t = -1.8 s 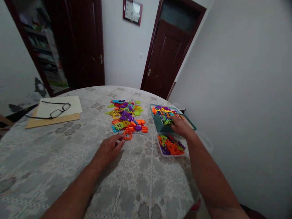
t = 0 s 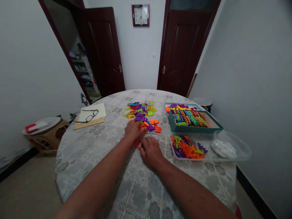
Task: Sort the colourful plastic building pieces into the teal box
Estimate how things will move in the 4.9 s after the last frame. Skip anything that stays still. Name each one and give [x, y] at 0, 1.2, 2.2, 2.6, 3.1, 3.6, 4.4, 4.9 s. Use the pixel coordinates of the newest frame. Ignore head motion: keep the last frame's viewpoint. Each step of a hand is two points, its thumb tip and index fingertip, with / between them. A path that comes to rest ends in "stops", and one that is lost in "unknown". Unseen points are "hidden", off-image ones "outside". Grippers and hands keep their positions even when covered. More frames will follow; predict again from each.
stack of orange, yellow and green square pieces: [139, 139] [137, 139] [138, 142] [138, 143] [138, 145] [138, 147] [131, 139] [135, 141]
left hand: [145, 128]/[142, 123] [135, 138]/[135, 136] [140, 138]/[138, 143] [139, 142]/[139, 141] [137, 136]/[136, 142] [143, 156]/[145, 149] [132, 137]/[131, 136] [136, 148]/[140, 137]
right hand: [142, 148]/[142, 146] [147, 145]/[146, 145] [144, 144]/[145, 143] [144, 145]/[142, 144] [145, 145]/[143, 143] [144, 145]/[142, 143] [144, 150]/[142, 147] [148, 139]/[146, 140]

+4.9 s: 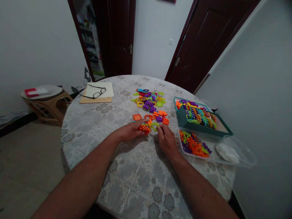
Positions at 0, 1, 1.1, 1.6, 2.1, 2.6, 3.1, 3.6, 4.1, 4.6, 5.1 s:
stack of orange, yellow and green square pieces: [147, 127] [156, 130] [173, 122] [208, 120] [201, 121] hidden hidden hidden hidden hidden hidden
stack of green and orange lattice squares: hidden hidden [140, 129] [140, 129] [140, 129] [140, 129] [142, 132] [152, 127] [147, 129] stops
left hand: [145, 134]/[150, 125] [151, 134]/[154, 127] [148, 125]/[149, 121] [136, 116]/[136, 114] [133, 115]/[133, 113] [135, 121]/[137, 116] [138, 127]/[140, 124] [141, 130]/[140, 126] [142, 131]/[144, 126] [143, 131]/[147, 126] [147, 129]/[149, 125]
right hand: [158, 128]/[156, 129] [160, 136]/[158, 128] [176, 128]/[175, 121] [211, 125]/[206, 117] [207, 126]/[201, 120] [187, 129]/[183, 122] [143, 139]/[141, 131] [154, 133]/[151, 123] [149, 133]/[147, 126] [150, 132]/[149, 124] [149, 134]/[147, 123]

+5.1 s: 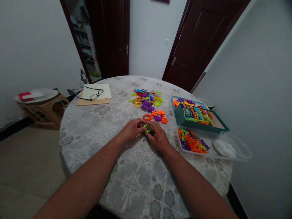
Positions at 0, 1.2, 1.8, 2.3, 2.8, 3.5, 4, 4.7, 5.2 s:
stack of green and orange lattice squares: [147, 128] [149, 125] [146, 128] [149, 126] [145, 130] [143, 132] [143, 133] [153, 122] [151, 123]
left hand: [146, 129]/[148, 124] [144, 123]/[142, 123] [143, 126]/[147, 125] [147, 126]/[148, 124] [141, 123]/[144, 120] [140, 124]/[143, 121] [143, 121]/[145, 119] [148, 120]/[149, 124] [148, 120]/[149, 123]
right hand: [148, 133]/[145, 123] [152, 127]/[151, 123] [149, 132]/[146, 128] [150, 127]/[148, 124] [147, 132]/[146, 130] [145, 134]/[144, 132] [146, 136]/[144, 134] [154, 126]/[155, 122] [153, 126]/[154, 121]

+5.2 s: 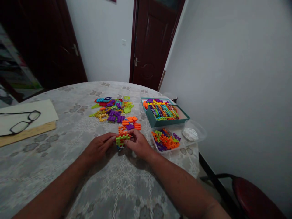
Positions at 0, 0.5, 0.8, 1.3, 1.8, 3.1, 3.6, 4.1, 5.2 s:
stack of green and orange lattice squares: [122, 139] [176, 109] [177, 113] hidden hidden hidden hidden hidden hidden
blue and grey triangle pieces: [120, 148] [120, 148] [120, 148] [120, 148] [120, 143] [125, 141] [154, 127] [161, 132] [165, 136]
bunch of purple and orange ridged pieces: [131, 127] [131, 127] [131, 127] [131, 127] [131, 127] [131, 127] [131, 127] [131, 127] [126, 135]
left hand: [117, 137]/[121, 139] [113, 134]/[114, 136] [114, 134]/[114, 136] [115, 135]/[115, 137] [123, 148]/[122, 139] [122, 141]/[123, 148] [121, 143]/[124, 145] [118, 143]/[120, 141] [119, 145]/[122, 136]
right hand: [125, 142]/[125, 135] [180, 112]/[176, 108] [181, 117]/[177, 115] [178, 117]/[172, 113] [128, 148]/[125, 142] [125, 146]/[124, 144] [156, 130]/[159, 130] [166, 129]/[170, 131] [123, 136]/[124, 133]

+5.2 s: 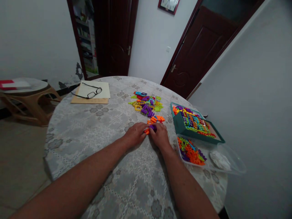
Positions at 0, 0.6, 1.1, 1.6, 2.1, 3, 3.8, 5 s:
bunch of purple and orange ridged pieces: [151, 128] [148, 127] [149, 129] [150, 128] [148, 128] [144, 129] [149, 126] hidden
left hand: [146, 134]/[151, 127] [144, 134]/[150, 126] [146, 135]/[149, 128] [147, 133]/[151, 126] [143, 131]/[149, 120] [144, 130]/[147, 124] [145, 131]/[151, 121] [145, 129]/[147, 128]
right hand: [151, 128]/[152, 126] [148, 131]/[146, 122] [151, 130]/[149, 122] [153, 127]/[152, 121] [152, 126]/[150, 122] [151, 138]/[152, 136] [147, 126]/[148, 122] unknown

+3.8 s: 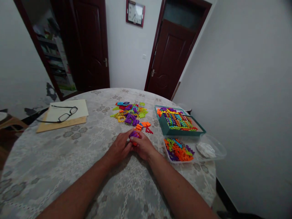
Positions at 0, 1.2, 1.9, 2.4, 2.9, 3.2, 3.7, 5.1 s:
bunch of orange and blue ridged pieces: [144, 125] [144, 125] [138, 128] [130, 139] [134, 139] [131, 141] [133, 136] [168, 105]
left hand: [130, 143]/[134, 131] [130, 141]/[133, 139] [130, 142]/[132, 135] [129, 143]/[133, 134] [130, 141]/[134, 138] [126, 144]/[134, 138] [129, 137]/[129, 131] [130, 139]/[133, 140]

